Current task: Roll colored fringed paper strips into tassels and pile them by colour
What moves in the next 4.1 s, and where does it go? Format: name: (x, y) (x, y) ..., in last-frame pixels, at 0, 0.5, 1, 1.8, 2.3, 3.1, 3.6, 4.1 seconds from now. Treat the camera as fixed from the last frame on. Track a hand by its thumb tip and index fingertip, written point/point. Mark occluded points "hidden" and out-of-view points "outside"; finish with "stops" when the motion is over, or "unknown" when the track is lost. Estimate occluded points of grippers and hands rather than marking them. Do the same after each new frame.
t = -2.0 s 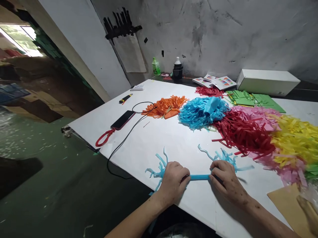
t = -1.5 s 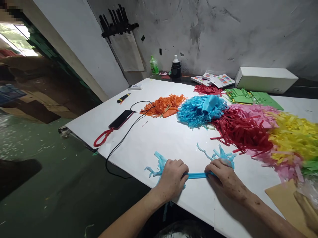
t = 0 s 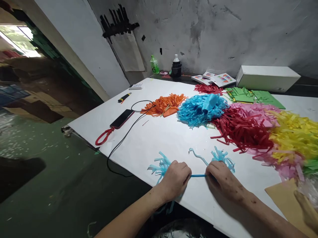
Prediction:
blue paper tassel: (198, 175) (200, 176) (198, 175) (211, 184) (228, 190) (239, 201) (230, 187) (232, 187)
left hand: (187, 174)/(189, 178) (189, 179)/(191, 181) (194, 179)/(191, 183) (226, 159)/(220, 158) (240, 156)/(225, 154) (235, 154)/(225, 157) (242, 160)/(225, 160) (231, 162)/(223, 167)
right hand: (212, 173)/(209, 178) (213, 179)/(211, 186) (207, 173)/(204, 178) (223, 159)/(224, 164) (226, 161)/(226, 158) (229, 158)/(227, 145) (233, 164)/(228, 163) (235, 170)/(231, 167)

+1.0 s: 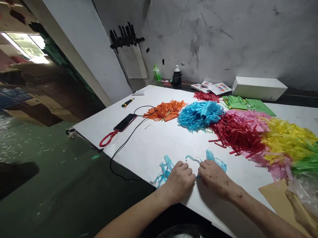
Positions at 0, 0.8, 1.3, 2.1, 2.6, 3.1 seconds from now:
blue paper tassel: (197, 175) (208, 175) (222, 181) (231, 189) (225, 180) (227, 182)
left hand: (193, 179)/(191, 183) (219, 152)/(215, 154) (231, 151)/(220, 150) (227, 150)/(220, 153) (233, 155)/(221, 157) (226, 160)/(219, 166)
right hand: (205, 174)/(203, 178) (218, 155)/(219, 160) (220, 157)/(221, 155) (223, 155)/(222, 143) (227, 161)/(223, 159) (230, 167)/(226, 165)

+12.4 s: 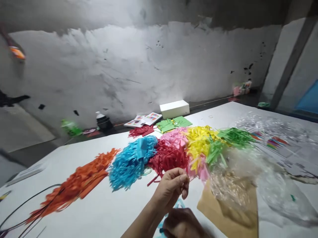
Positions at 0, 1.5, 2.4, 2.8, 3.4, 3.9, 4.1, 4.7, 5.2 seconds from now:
blue paper tassel: (171, 215) (180, 226) (181, 227) (181, 231) (181, 227) (180, 227) (180, 229) (182, 227) (181, 230)
left hand: (188, 176)/(185, 183) (170, 199)/(173, 198) (177, 199)/(176, 202) (179, 199)/(176, 203) (179, 196)/(179, 199) (180, 197)/(179, 200) (180, 197)/(181, 200) (181, 200)/(179, 199) (183, 207)/(181, 206)
right hand: (157, 233)/(160, 234) (185, 202)/(183, 202) (184, 208)/(177, 214) (186, 208)/(182, 215) (185, 202)/(181, 207) (185, 202)/(182, 209) (184, 202)/(182, 210) (183, 198)/(184, 208) (185, 202)/(184, 208)

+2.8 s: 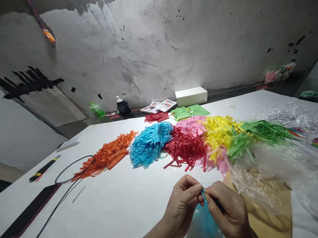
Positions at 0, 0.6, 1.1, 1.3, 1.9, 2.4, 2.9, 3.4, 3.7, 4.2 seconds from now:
blue paper tassel: (205, 217) (204, 213) (202, 212) (202, 214) (204, 213) (204, 216) (196, 213) (198, 211) (197, 214) (191, 222)
left hand: (202, 186)/(197, 189) (202, 184)/(200, 186) (202, 184)/(200, 187) (202, 184)/(202, 187) (204, 188)/(200, 186) (207, 195)/(203, 193) (195, 185)/(199, 189) (198, 189)/(199, 199) (197, 189)/(198, 200) (197, 193)/(202, 195)
right hand: (209, 196)/(205, 201) (207, 190)/(203, 194) (207, 190)/(204, 196) (206, 189)/(204, 197) (206, 186)/(205, 195) (207, 190)/(204, 195) (204, 187)/(203, 192) (205, 188)/(205, 196) stops

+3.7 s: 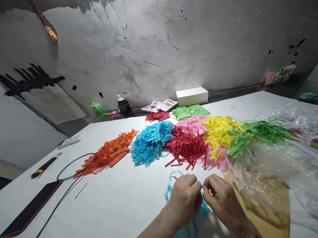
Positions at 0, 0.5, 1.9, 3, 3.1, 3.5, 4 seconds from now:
blue paper tassel: (198, 210) (193, 218) (200, 211) (199, 218) (199, 218) (203, 216) (193, 203)
left hand: (198, 186)/(199, 197) (198, 190)/(204, 192) (208, 193)/(202, 193) (204, 192)/(203, 196) (204, 192)/(202, 196) (205, 193)/(204, 191) (190, 180)/(189, 182)
right hand: (207, 185)/(208, 193) (206, 185)/(208, 194) (207, 186)/(206, 191) (207, 190)/(206, 197) (207, 190)/(206, 197) (208, 186)/(208, 193) (193, 196)/(190, 190)

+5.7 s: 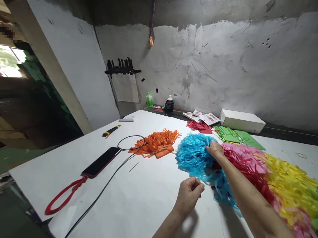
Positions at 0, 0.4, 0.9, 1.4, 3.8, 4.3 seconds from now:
blue fringed paper strip: hidden (202, 143) (203, 133) (214, 119) hidden hidden
blue fringed paper strip: hidden hidden hidden hidden (204, 134) (211, 146)
left hand: (203, 186)/(202, 191) (203, 187)/(202, 191) (201, 186)/(201, 190) (200, 178)/(198, 182) (202, 124)/(202, 125) (209, 148)/(207, 140)

